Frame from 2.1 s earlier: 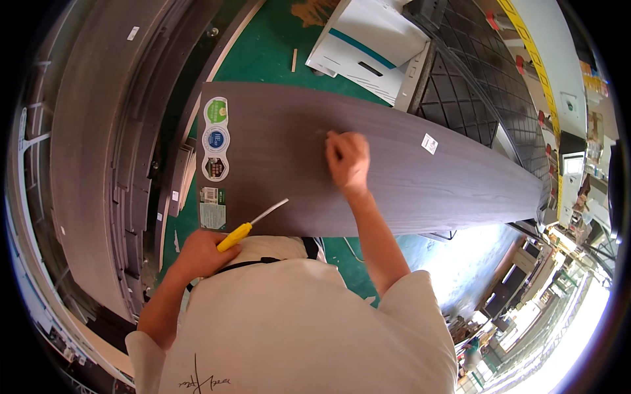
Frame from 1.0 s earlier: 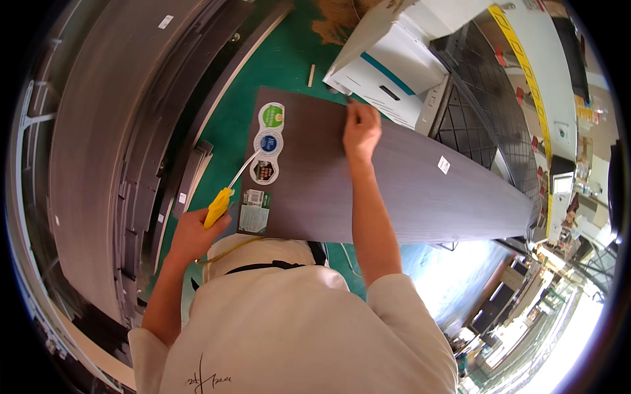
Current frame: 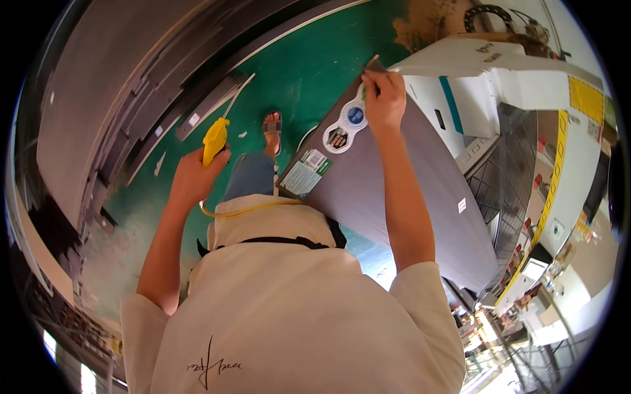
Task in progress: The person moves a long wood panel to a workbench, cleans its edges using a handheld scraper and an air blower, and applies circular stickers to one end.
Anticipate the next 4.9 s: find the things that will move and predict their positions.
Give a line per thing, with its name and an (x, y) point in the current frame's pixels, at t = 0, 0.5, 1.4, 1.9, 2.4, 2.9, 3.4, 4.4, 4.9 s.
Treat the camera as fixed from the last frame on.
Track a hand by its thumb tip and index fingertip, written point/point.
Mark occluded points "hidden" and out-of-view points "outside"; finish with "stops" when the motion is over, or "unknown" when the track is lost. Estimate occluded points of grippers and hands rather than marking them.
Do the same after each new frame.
yellow air blow gun: (215, 139) (219, 211) (282, 275) (296, 284) (324, 298) (356, 302) (387, 301) (403, 311) (423, 305)
small metal scraper blade: (373, 65) (326, 108) (275, 178) (358, 219) (381, 221) (399, 245) (445, 272) (456, 275) (465, 282)
left hand: (227, 153)/(224, 151) (238, 218)/(237, 214) (293, 276)/(289, 274) (307, 285)/(305, 279) (336, 298)/(332, 292) (368, 298)/(363, 294) (397, 298)/(392, 294) (411, 308)/(407, 305) (429, 303)/(425, 300)
right hand: (365, 81)/(365, 77) (328, 112)/(328, 112) (287, 170)/(278, 170) (370, 213)/(361, 216) (392, 219)/(385, 220) (407, 240)/(402, 242) (449, 267)/(446, 269) (460, 272)/(459, 274) (469, 279)/(467, 282)

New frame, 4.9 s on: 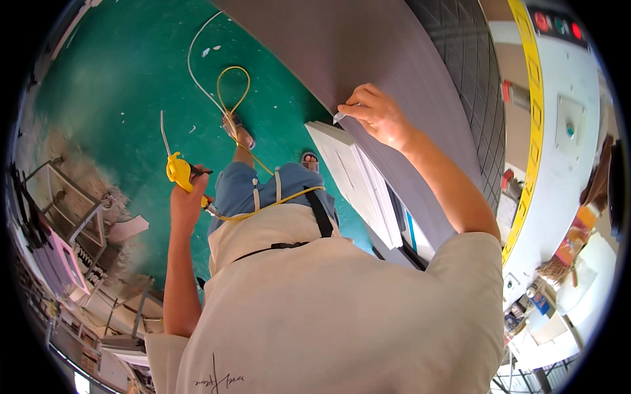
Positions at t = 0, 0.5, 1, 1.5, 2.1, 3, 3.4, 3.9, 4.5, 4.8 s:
yellow air blow gun: (179, 171) (317, 216) (422, 234) (432, 253) (429, 244) (192, 115) (130, 40) hidden hidden hidden
small metal scraper blade: (338, 116) (410, 213) (438, 224) (436, 238) (434, 198) (318, 59) outside outside outside outside
left hand: (204, 175)/(202, 169) (304, 211)/(297, 201) (363, 214)/(352, 206) (405, 257)/(390, 248) (399, 235)/(379, 225) (199, 141)/(186, 144) (132, 55)/(128, 74) unknown
right hand: (354, 115)/(343, 110) (419, 213)/(416, 210) (439, 232)/(442, 226) (436, 240)/(437, 236) (438, 201)/(439, 195) (314, 50)/(315, 48) outside outside outside outside

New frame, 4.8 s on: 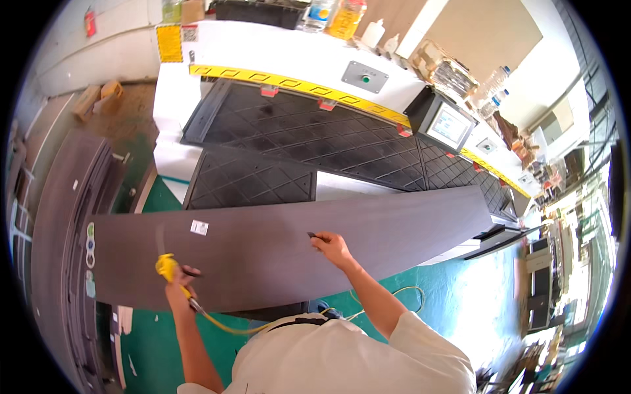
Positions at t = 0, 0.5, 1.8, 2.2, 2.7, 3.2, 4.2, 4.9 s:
yellow air blow gun: (168, 267) (195, 264) (281, 223) stops
small metal scraper blade: (314, 235) (283, 231) (377, 254) (288, 233) (142, 213) (136, 212) (136, 216) (141, 213)
long dark wood panel: (315, 248) (315, 248) (328, 235) (301, 233) (290, 228) stops
left hand: (177, 268)/(187, 270) (208, 265)/(209, 270) (113, 266)/(115, 271) (130, 268)/(132, 271) (127, 240)/(129, 241) (133, 213)/(133, 212) (132, 219)/(131, 217) (137, 211)/(137, 210)
right hand: (313, 238)/(313, 239) (288, 241)/(285, 240) (376, 255)/(374, 257) (290, 225)/(290, 222) (147, 211)/(146, 209) (141, 210)/(138, 210) (143, 215)/(136, 213) (147, 212)/(142, 210)

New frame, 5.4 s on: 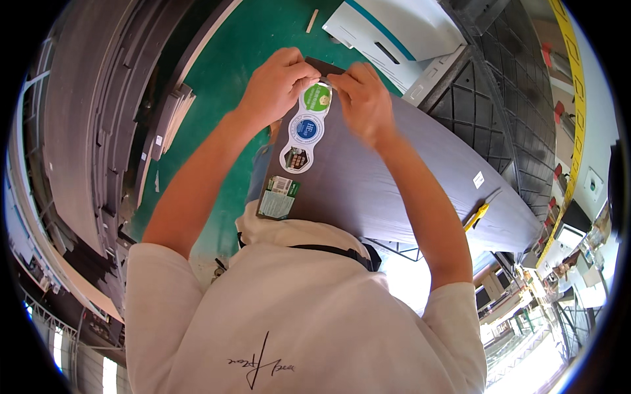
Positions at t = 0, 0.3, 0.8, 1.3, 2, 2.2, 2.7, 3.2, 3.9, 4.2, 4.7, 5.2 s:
small metal scraper blade: (326, 80) (331, 76) (326, 80) (313, 82) (308, 82) (323, 79) (328, 81) (324, 76) (322, 82) (321, 87) (323, 79) (320, 84)
three-circle sticker strip: (307, 129) (307, 129) (307, 129) (307, 129) (307, 129) (312, 127) (315, 126) (315, 125) (312, 129) (312, 131) (315, 104) (316, 104)
left hand: (314, 77)/(315, 75) (318, 70)/(319, 67) (314, 77)/(314, 74) (302, 84)/(306, 79) (293, 88)/(298, 76) (304, 95)/(321, 81) (322, 92)/(325, 89) (317, 100)/(322, 96) (323, 85)/(325, 101) (323, 93)/(324, 107) (324, 97)/(324, 110) (321, 103)/(322, 118)
right hand: (340, 87)/(332, 81) (343, 77)/(338, 73) (338, 87)/(331, 80) (333, 88)/(321, 80) (327, 89)/(319, 84) (339, 83)/(333, 78) (344, 88)/(338, 79) (345, 87)/(339, 79) (340, 91)/(334, 81) (339, 96)/(331, 85) (346, 89)/(337, 77) (343, 98)/(333, 84)

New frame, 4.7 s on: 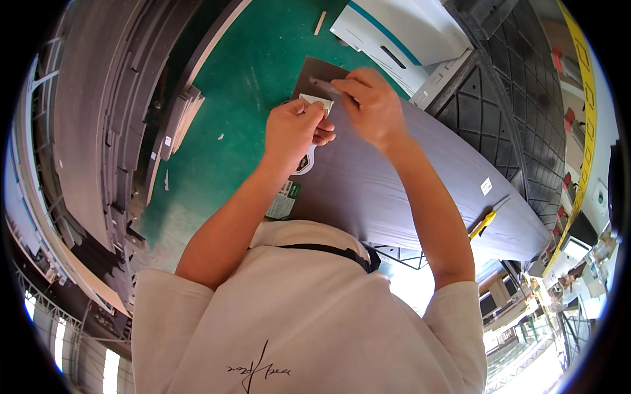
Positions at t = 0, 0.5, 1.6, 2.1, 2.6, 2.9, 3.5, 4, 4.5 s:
small metal scraper blade: (322, 85) (320, 90) (319, 91) (307, 94) (310, 95) (313, 103) (313, 98) (315, 111) (294, 113)
three-circle sticker strip: (314, 110) (315, 111) (313, 121) (311, 126) (309, 130) (309, 132) (310, 133) (309, 134) (306, 140)
left hand: (323, 103)/(324, 116) (320, 109)/(322, 124) (314, 126)/(316, 142) (312, 135)/(315, 150) (309, 142)/(312, 159) (307, 146)/(312, 159) (308, 149)/(311, 163) (307, 152)/(312, 163) (306, 158)/(307, 169)
right hand: (347, 94)/(337, 83) (343, 104)/(333, 90) (339, 105)/(330, 95) (330, 104)/(318, 95) (333, 107)/(320, 97) (335, 115)/(324, 105) (336, 111)/(325, 99) (336, 126)/(323, 113) (318, 124)/(305, 114)

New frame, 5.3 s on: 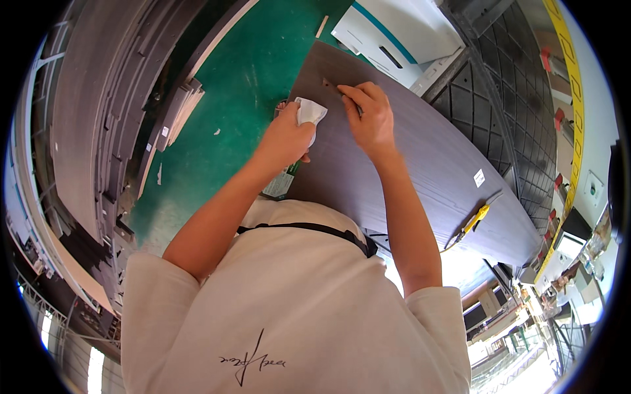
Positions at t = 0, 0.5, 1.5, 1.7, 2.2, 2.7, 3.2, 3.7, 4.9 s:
small metal scraper blade: (332, 87) (332, 87) (331, 88) (330, 88) (331, 88) (332, 88) (324, 96) (322, 99) (305, 126)
three-circle sticker strip: (310, 116) (307, 118) (303, 128) (303, 129) (300, 133) (299, 140) (299, 145) (296, 151) (292, 158)
left hand: (308, 126)/(308, 120) (314, 116)/(317, 124) (310, 129)/(314, 136) (309, 132)/(314, 139) (308, 140)/(311, 146) (305, 149)/(309, 156) (306, 156)/(308, 162) (303, 165)/(305, 168) (299, 174)/(300, 182)

